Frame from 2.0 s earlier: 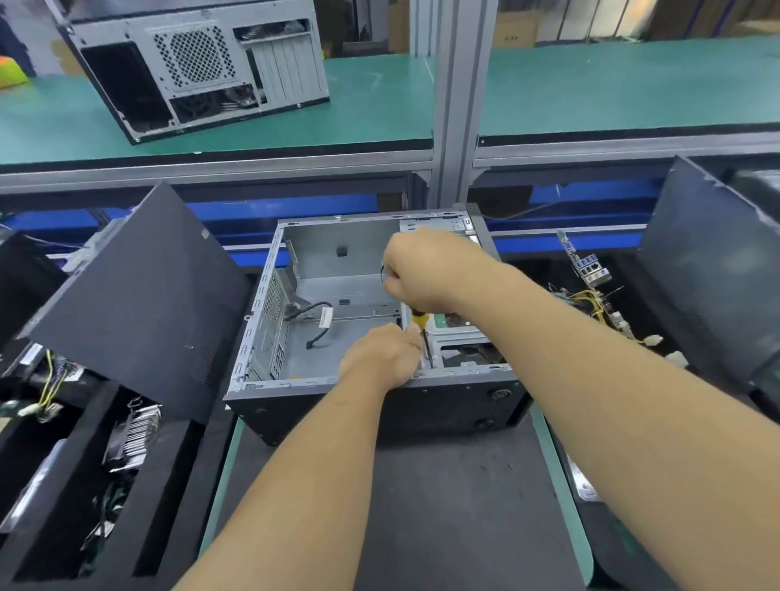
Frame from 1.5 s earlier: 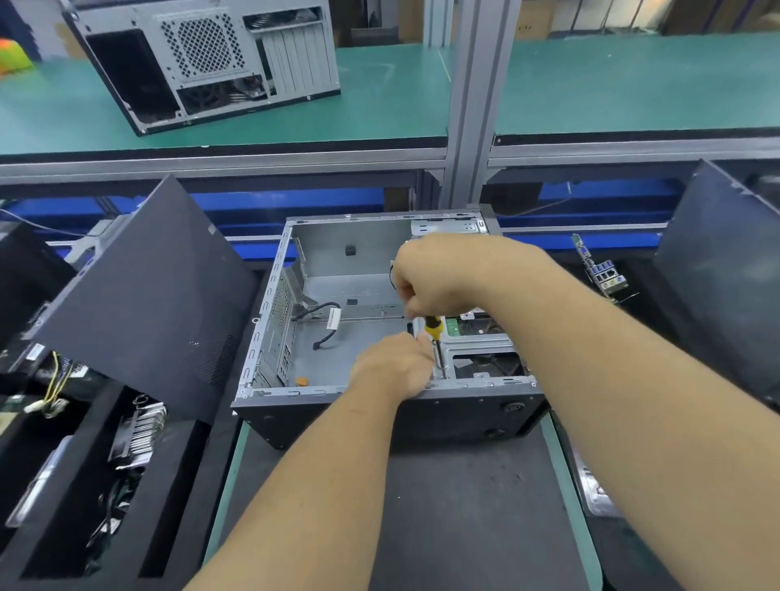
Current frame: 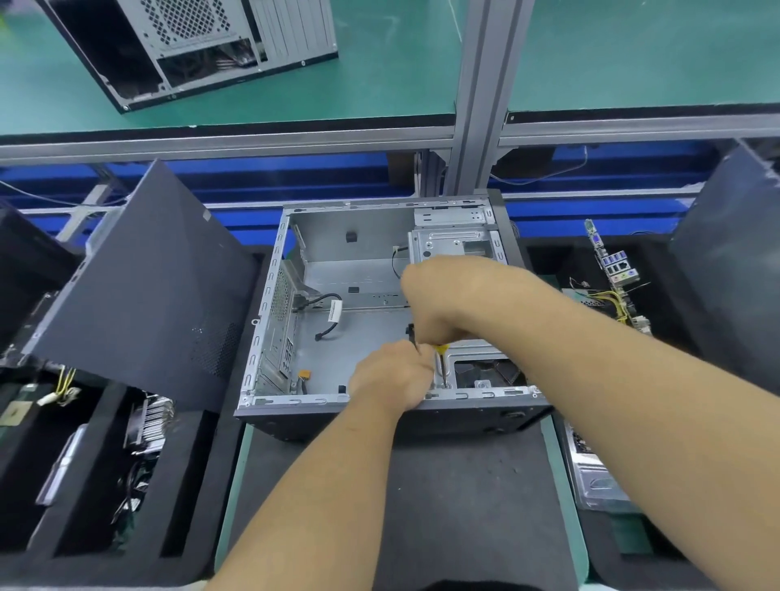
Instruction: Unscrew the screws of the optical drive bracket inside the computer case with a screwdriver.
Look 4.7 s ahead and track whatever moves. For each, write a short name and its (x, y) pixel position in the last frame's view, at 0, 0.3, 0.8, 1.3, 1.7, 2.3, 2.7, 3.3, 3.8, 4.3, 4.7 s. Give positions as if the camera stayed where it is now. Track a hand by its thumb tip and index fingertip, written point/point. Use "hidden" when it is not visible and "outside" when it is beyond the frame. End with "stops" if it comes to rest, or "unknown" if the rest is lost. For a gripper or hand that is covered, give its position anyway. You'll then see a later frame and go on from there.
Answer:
yellow and black screwdriver: (441, 349) (429, 357) (436, 344) (443, 331) (443, 338) (462, 347) (452, 349) (443, 354) (446, 348) (459, 340) (455, 343)
left hand: (413, 351)/(413, 374) (407, 367)/(410, 374) (417, 356)/(415, 365) (415, 351)/(412, 371) (421, 346)/(415, 362) (417, 337)/(411, 361) (417, 340)/(409, 362) (413, 342)/(409, 363) (415, 336)/(407, 355) stops
right hand: (437, 315)/(433, 318) (407, 328)/(407, 336) (420, 320)/(419, 319) (425, 315)/(431, 312) (432, 323)/(436, 323) (442, 316)/(468, 318) (441, 336)/(442, 330) (425, 341)/(429, 339) (422, 319)/(436, 326) (454, 280)/(471, 302) (436, 300)/(447, 310)

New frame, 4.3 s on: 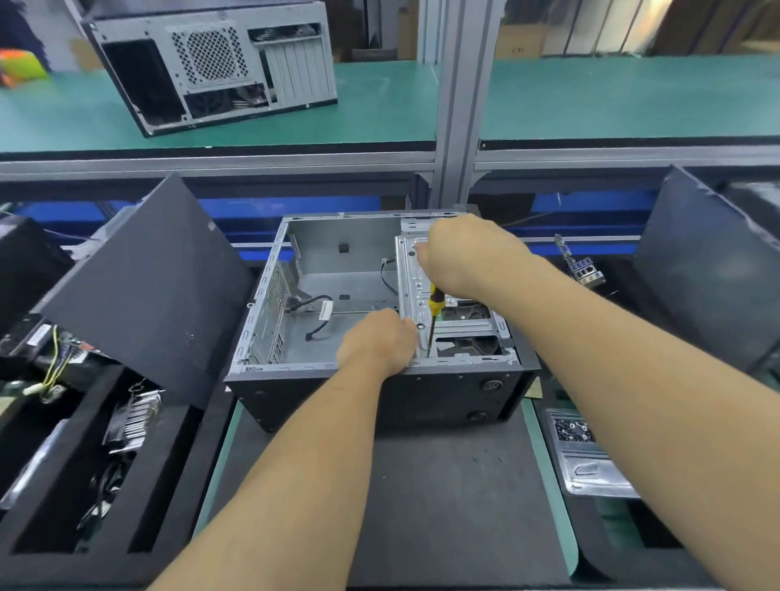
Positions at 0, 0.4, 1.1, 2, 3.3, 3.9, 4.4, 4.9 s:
yellow and black screwdriver: (436, 301) (434, 303) (433, 308) (435, 309) (441, 303) (433, 296) (438, 291) (439, 261)
left hand: (397, 319)/(393, 339) (398, 317)/(391, 336) (400, 317)/(392, 341) (400, 317)/(392, 335) (399, 318)/(393, 339) (402, 316)/(395, 335) (399, 314)/(393, 333) (431, 325)/(413, 315)
right hand: (431, 249)/(445, 263) (416, 263)/(425, 272) (419, 276)/(431, 286) (430, 298)/(404, 289) (415, 265)/(440, 271) (424, 262)/(410, 239) (430, 257)/(416, 234) (440, 227)/(433, 207)

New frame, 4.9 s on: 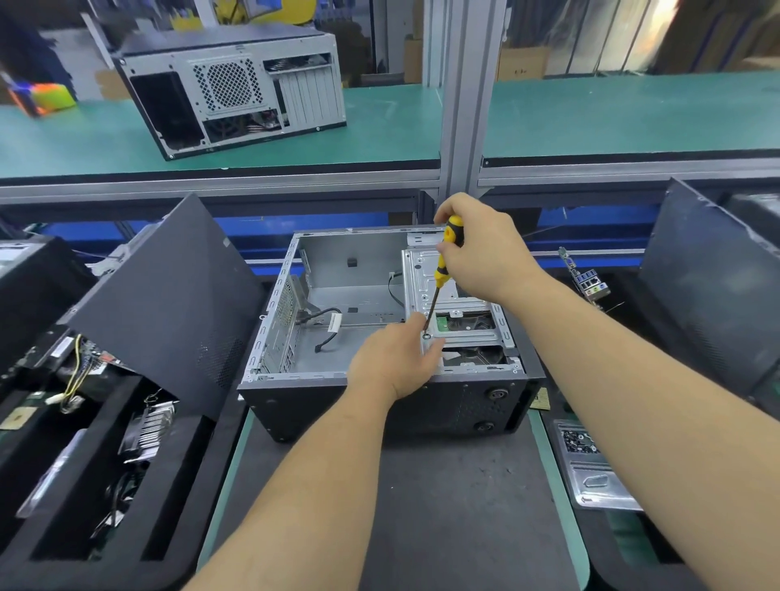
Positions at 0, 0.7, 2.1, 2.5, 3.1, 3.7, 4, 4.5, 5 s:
yellow and black screwdriver: (442, 272) (562, 394) hidden (485, 455) (485, 455) (497, 451) (508, 447) (570, 314) (501, 299)
left hand: (437, 336)/(420, 326) (381, 299)/(387, 295) unknown
right hand: (444, 240)/(437, 222) (583, 353)/(598, 351) unknown

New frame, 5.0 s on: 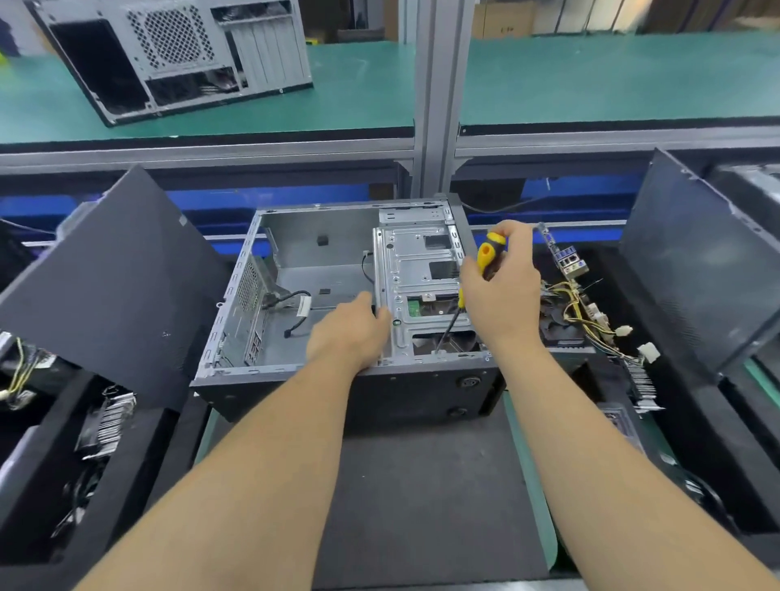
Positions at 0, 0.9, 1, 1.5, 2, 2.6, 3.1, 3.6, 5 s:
yellow and black screwdriver: (469, 288) (464, 291) (463, 292) (455, 285) (433, 270) (441, 264) (445, 263) (445, 264) (443, 315)
left hand: (378, 304)/(370, 317) (378, 304)/(373, 320) (378, 304)/(373, 320) (377, 305)/(372, 320) (378, 308)/(371, 323) (376, 312)/(371, 323) (379, 310)/(373, 324) (380, 310)/(374, 326) (377, 321)/(370, 328)
right hand: (468, 259)/(488, 238) (467, 261)/(483, 242) (467, 262)/(485, 242) (455, 260)/(466, 241) (409, 263)/(427, 268) (425, 256)/(438, 259) (432, 254)/(445, 260) (432, 256)/(444, 263) (450, 258)/(447, 267)

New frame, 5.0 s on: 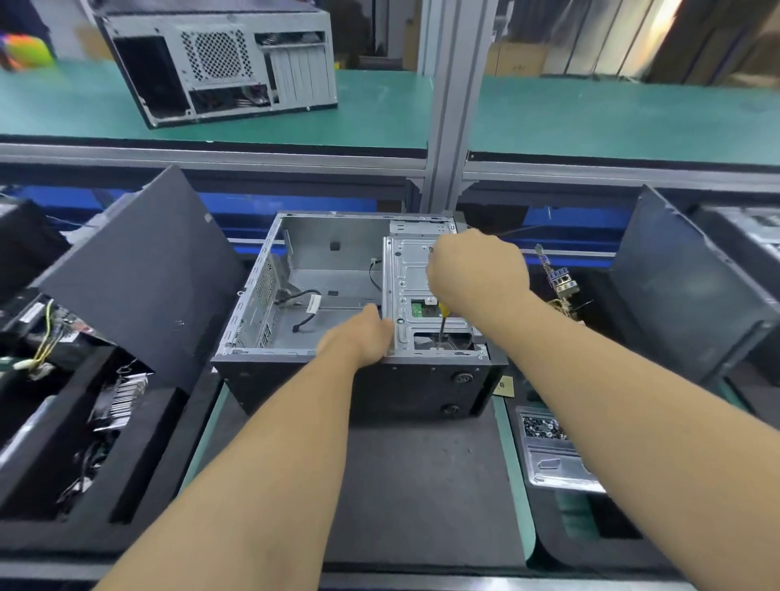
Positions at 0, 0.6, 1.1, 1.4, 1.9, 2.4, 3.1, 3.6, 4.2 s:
right hand: (453, 264)/(450, 271) (452, 263)/(453, 279) (442, 238)/(433, 245) (455, 214)/(427, 262) (461, 214)/(452, 268) (445, 216)/(447, 267) (403, 220)/(428, 263) (429, 240)/(445, 260) (429, 254)/(452, 273)

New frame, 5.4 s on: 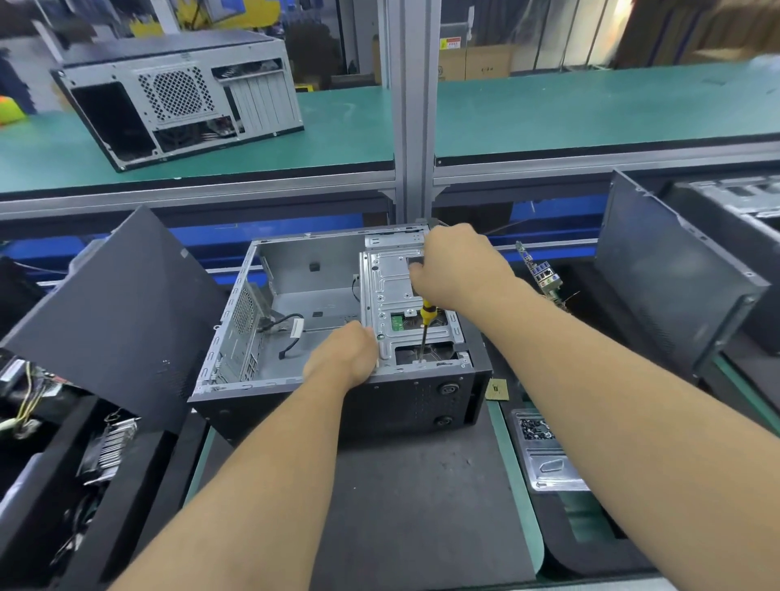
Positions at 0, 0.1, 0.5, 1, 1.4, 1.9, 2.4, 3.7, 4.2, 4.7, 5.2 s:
yellow and black screwdriver: (428, 310) (426, 312) (424, 311) (422, 312) (423, 310) (426, 313) (417, 316) (416, 307) (404, 307) stops
left hand: (359, 333)/(365, 350) (358, 334)/(365, 351) (360, 333)/(365, 350) (359, 334)/(363, 349) (359, 337)/(363, 349) (359, 339)/(364, 348) (359, 337)/(363, 346) (369, 330)/(364, 343) (368, 329)/(361, 342) (368, 329)/(358, 336) (367, 331)/(358, 335)
right hand: (419, 263)/(437, 269) (425, 262)/(431, 268) (411, 267)/(427, 280) (411, 281)/(424, 287) (417, 275)/(427, 285) (414, 275)/(425, 287) (395, 295)/(411, 292) (417, 282)/(414, 295) (400, 297)/(389, 300) (406, 291)/(399, 300) (413, 291)/(403, 300)

